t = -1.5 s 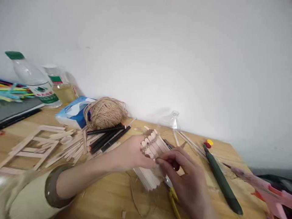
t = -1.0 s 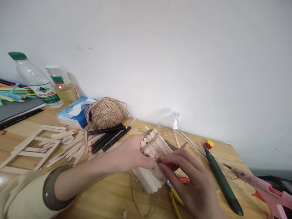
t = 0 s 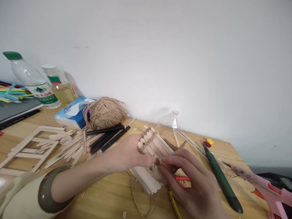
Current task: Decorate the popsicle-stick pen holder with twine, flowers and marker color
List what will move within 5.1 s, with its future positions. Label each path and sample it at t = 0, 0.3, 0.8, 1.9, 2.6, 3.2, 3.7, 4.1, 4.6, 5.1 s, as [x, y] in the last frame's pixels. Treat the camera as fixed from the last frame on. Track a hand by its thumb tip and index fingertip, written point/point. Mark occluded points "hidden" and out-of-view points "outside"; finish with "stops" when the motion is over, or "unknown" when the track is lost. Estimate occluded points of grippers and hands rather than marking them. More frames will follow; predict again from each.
popsicle-stick pen holder: [151, 161] [152, 161] [153, 162] [158, 160] [158, 161] [159, 164] stops
small dark brown disc: [157, 162] [158, 162] [159, 164] [160, 162] [162, 164] [162, 168] [161, 168] [161, 168] [161, 163] [162, 165]
left hand: [157, 163]/[163, 157] [156, 164]/[163, 156] [157, 166]/[164, 160] [159, 169]/[164, 155] [161, 168]/[163, 155] [159, 171]/[161, 159] [161, 169]/[164, 158] [161, 171]/[166, 159] [163, 165]/[167, 155] [161, 169]/[163, 158]
right hand: [164, 166]/[160, 164] [165, 164]/[163, 167] [167, 169]/[162, 171] [167, 163]/[166, 169] [168, 163]/[167, 171] [169, 169]/[170, 177] [170, 168]/[168, 176] [168, 166]/[167, 175] [175, 158]/[174, 146] [163, 161]/[166, 143]

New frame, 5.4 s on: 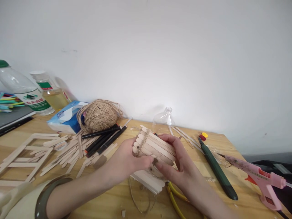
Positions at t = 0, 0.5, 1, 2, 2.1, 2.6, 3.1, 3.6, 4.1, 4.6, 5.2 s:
popsicle-stick pen holder: [152, 159] [150, 159] [141, 156] [143, 156] [143, 157] [143, 157] stops
small dark brown disc: [155, 161] [153, 159] [148, 155] stops
left hand: [157, 162]/[158, 147] [152, 159]/[158, 152] [149, 142]/[148, 145] [147, 158]/[148, 151] [147, 157]/[148, 150] [147, 158]/[147, 150] [147, 158]/[149, 150] [149, 157]/[149, 149] [148, 157]/[148, 148] [149, 158]/[151, 150] [148, 157]/[153, 149]
right hand: [156, 160]/[160, 139] [156, 156]/[159, 140] [149, 149]/[155, 140] [151, 151]/[156, 141] [151, 150]/[155, 141] [151, 152]/[155, 140] [149, 153]/[154, 143] [151, 156]/[153, 142] [151, 154]/[154, 141] stops

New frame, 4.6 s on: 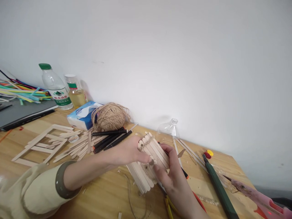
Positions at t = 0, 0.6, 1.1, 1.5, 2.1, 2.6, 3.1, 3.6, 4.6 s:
popsicle-stick pen holder: [146, 163] [147, 163] [146, 163] [146, 164] [145, 163] [146, 163] [147, 163] [141, 166] [130, 176]
left hand: [151, 163]/[154, 156] [151, 161]/[156, 155] [150, 163]/[155, 158] [152, 162]/[160, 155] [151, 162]/[153, 157] [150, 163]/[154, 160] [152, 158]/[154, 156] [152, 143]/[150, 145] [153, 152]/[147, 156]
right hand: [155, 160]/[158, 148] [156, 160]/[157, 148] [155, 161]/[158, 150] [161, 157]/[158, 152] [157, 160]/[156, 151] [157, 159]/[157, 150] [159, 157]/[158, 148] [161, 162]/[156, 157] [157, 169]/[152, 178]

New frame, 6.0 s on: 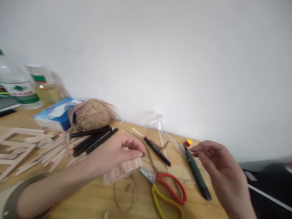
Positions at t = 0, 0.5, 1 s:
popsicle-stick pen holder: [123, 165] [129, 158] [129, 158]
small dark brown disc: [143, 155] [153, 177] [179, 209]
pink hot glue gun: [222, 173] [222, 173] [239, 183]
left hand: [144, 153]/[142, 153] [155, 174]/[147, 175] [182, 205]/[173, 198]

